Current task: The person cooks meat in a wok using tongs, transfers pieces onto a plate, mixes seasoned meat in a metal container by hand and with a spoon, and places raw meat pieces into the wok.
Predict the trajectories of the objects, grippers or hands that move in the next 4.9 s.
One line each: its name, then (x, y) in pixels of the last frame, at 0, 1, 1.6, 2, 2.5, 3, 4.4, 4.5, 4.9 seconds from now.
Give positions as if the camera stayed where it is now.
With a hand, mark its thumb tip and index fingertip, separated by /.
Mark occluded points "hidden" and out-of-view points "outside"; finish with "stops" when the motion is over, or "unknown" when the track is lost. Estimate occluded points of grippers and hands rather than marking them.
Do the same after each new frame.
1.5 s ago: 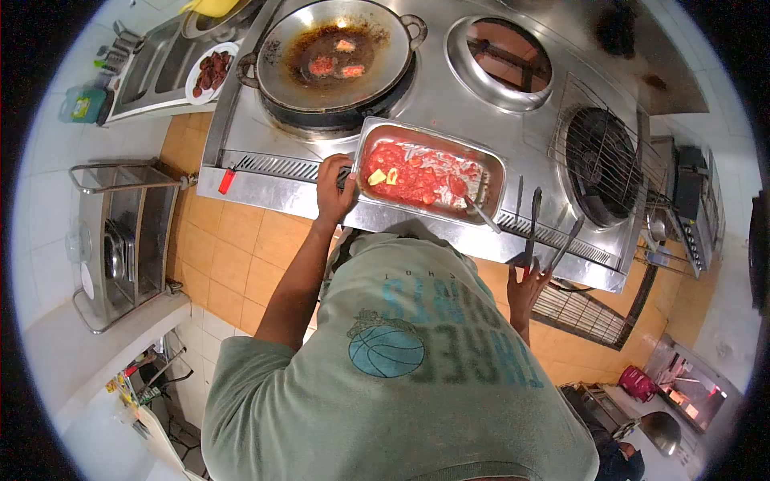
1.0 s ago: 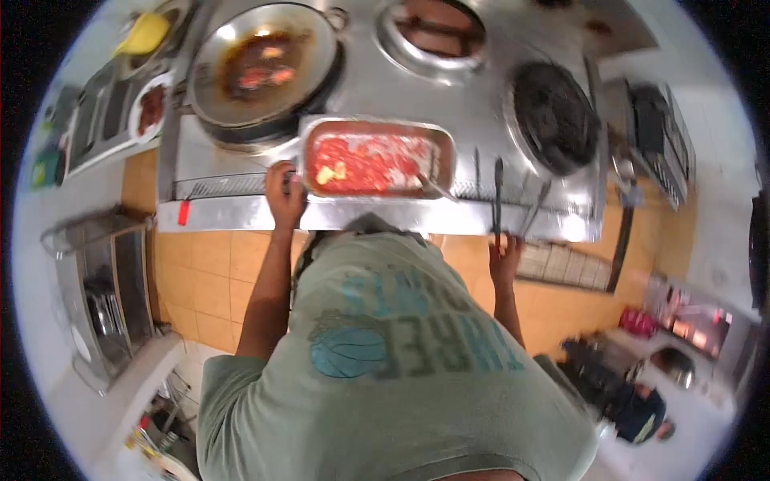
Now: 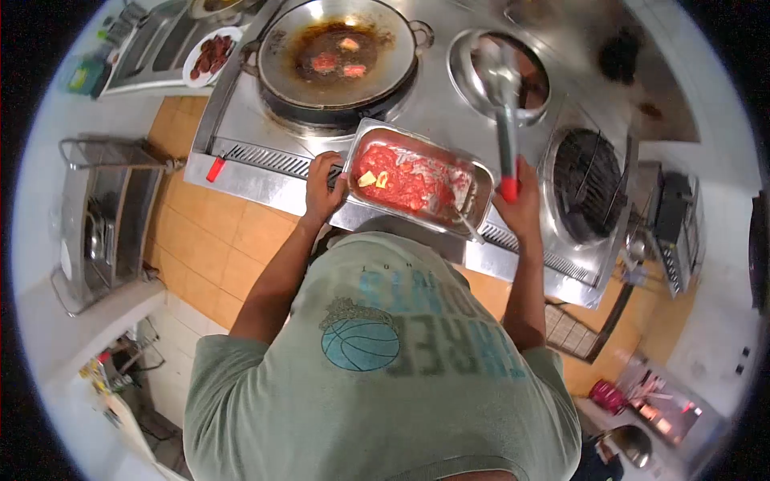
metal tongs with red handles: (505, 126) (384, 49) (375, 41) (385, 46) (392, 68) (397, 55) (416, 49) (422, 49) (419, 73)
small piece of meat: (349, 44) (347, 45) (332, 42) stops
right hand: (495, 188)/(515, 158) (396, 63)/(428, 77) (374, 48)/(408, 58) (394, 56)/(431, 69) (410, 75)/(436, 91) (407, 47)/(429, 71) (427, 49)/(450, 71) (433, 39)/(454, 65) (433, 73)/(447, 102)

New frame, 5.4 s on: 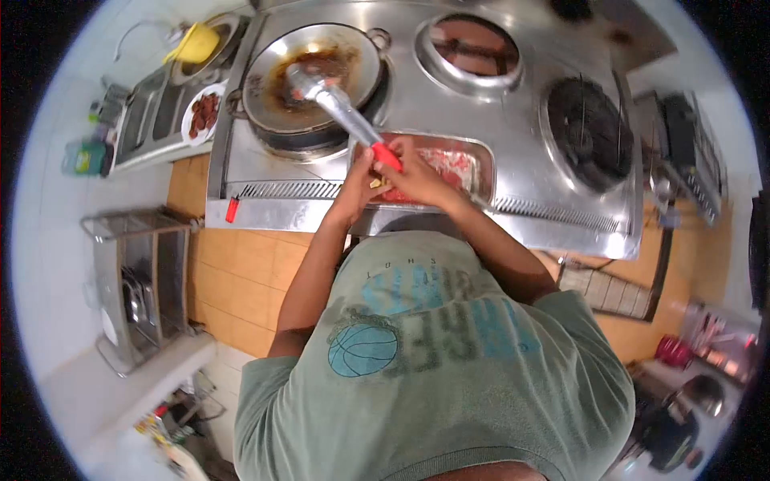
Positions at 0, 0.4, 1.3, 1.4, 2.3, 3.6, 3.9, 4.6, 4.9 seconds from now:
metal tongs with red handles: (344, 114) (353, 149) (301, 132) (306, 132) (308, 148) (315, 104) (313, 97) (320, 92) (315, 89)
small piece of meat: (328, 83) (328, 83) (328, 83) (328, 83) (328, 83) (328, 83) (328, 83) (315, 85) (307, 83)
left hand: (367, 151)/(381, 151) (376, 175)/(374, 170) (325, 158)/(323, 154) (321, 159)/(319, 161) (352, 161)/(360, 162) (286, 200)/(285, 201) stops
right hand: (377, 168)/(389, 139) (467, 197)/(471, 180) (441, 193)/(442, 180) (436, 200)/(437, 187) (359, 193)/(362, 159) (341, 107)/(342, 122) (335, 97)/(338, 115) stops

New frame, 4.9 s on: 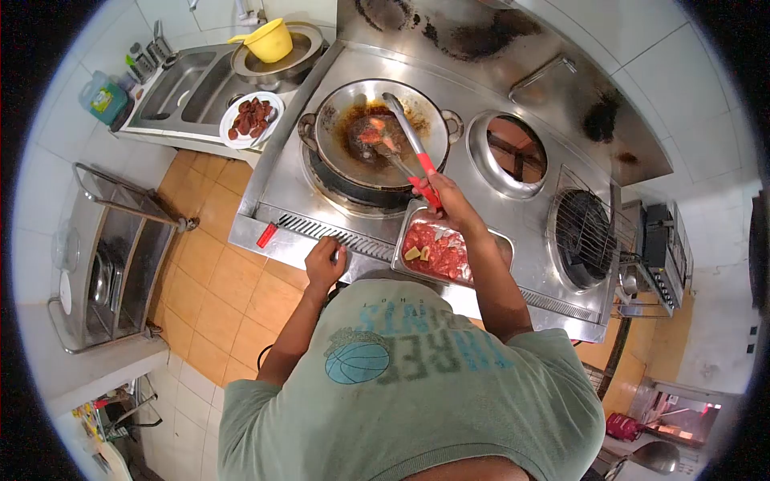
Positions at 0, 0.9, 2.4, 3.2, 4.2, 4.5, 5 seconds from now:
metal tongs with red handles: (411, 158) (408, 128) (393, 131) (386, 137) (421, 155) (445, 153) (445, 147)
large round piece of meat: (368, 136) (363, 122) (344, 128) (352, 141) (373, 143) stops
right hand: (431, 170)/(422, 186) (421, 136)/(415, 152) (411, 139)/(405, 155) (407, 144)/(402, 161) (438, 167)/(435, 179) (462, 168)/(462, 183) (466, 165)/(464, 183)

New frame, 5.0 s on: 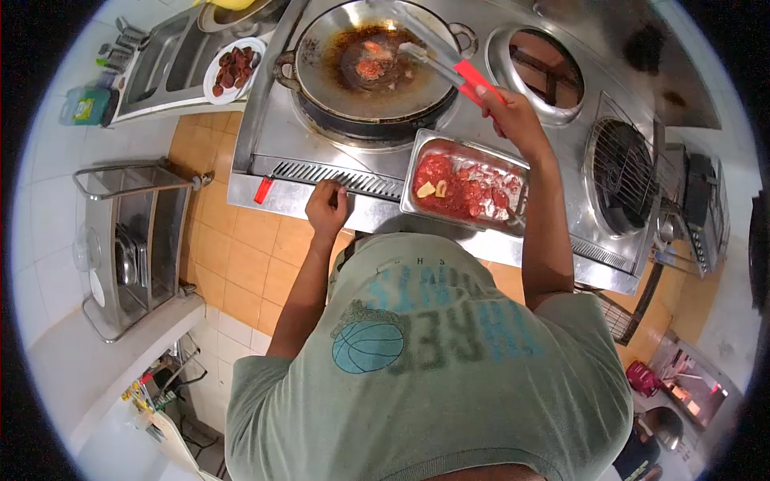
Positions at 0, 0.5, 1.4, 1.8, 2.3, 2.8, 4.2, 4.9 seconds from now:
metal tongs with red handles: (449, 69) (444, 53) (422, 48) (410, 36) (399, 35) (403, 22) (420, 33) (434, 35)
small piece of meat: (383, 55) (380, 49) (361, 49) stops
right hand: (478, 90)/(478, 111) (486, 71)/(495, 98) (459, 56)/(469, 83) (448, 38)/(456, 67) (433, 40)/(446, 69) (440, 29)/(456, 54) (458, 35)/(474, 60) (472, 37)/(479, 64)

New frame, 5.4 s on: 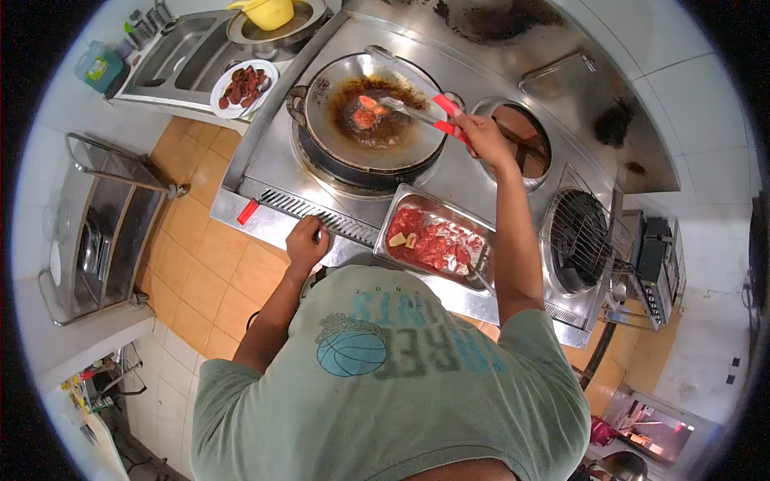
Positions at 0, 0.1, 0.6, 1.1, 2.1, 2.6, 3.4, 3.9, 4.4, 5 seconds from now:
metal tongs with red handles: (426, 103) (422, 107) (421, 112) (422, 132) (416, 133) (394, 119) (377, 114) (376, 120) (368, 142) (368, 159)
large round piece of meat: (363, 118) (363, 118) (363, 118) (363, 118) (361, 112) (352, 98) (344, 87) (350, 89) (344, 104) (354, 113)
small piece of meat: (379, 111) (381, 109) (400, 112) stops
right hand: (454, 114)/(457, 136) (450, 117)/(452, 139) (448, 126)/(451, 147) (448, 147)/(448, 168) (449, 150)/(439, 161) (422, 146)/(414, 161) (398, 144)/(397, 151) (387, 149)/(402, 135) (383, 172)/(395, 156) (385, 197)/(396, 180)

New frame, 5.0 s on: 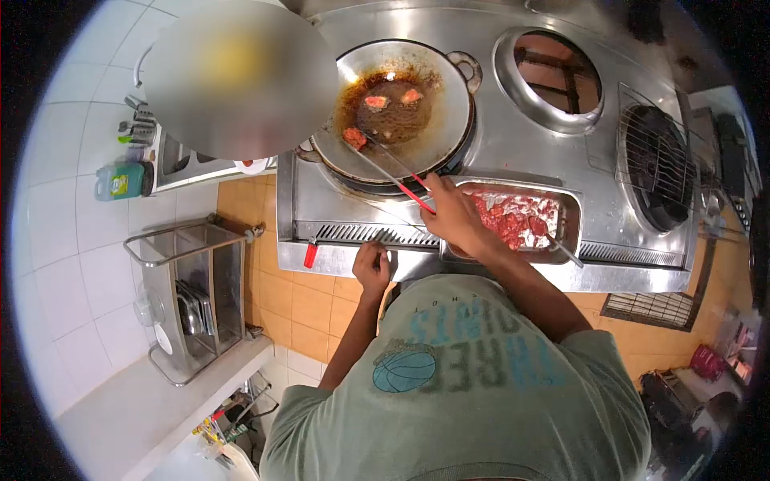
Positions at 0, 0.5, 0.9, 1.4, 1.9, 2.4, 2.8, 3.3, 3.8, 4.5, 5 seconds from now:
metal tongs with red handles: (392, 176) (402, 164) (389, 168) (392, 175) (388, 177) (400, 177) (391, 172) stops
large round piece of meat: (354, 137) (358, 127) (349, 137) (353, 139) (349, 141) (346, 148) (340, 146) (340, 142) stops
right hand: (425, 208)/(431, 185) (427, 198)/(434, 181) (415, 203)/(423, 183) (411, 210)/(421, 188) (409, 214)/(419, 193) (427, 200)/(429, 197) (415, 198)/(423, 193) (402, 202)/(414, 189) (411, 201)/(420, 196) (401, 207)/(413, 191) (419, 209)/(422, 187)

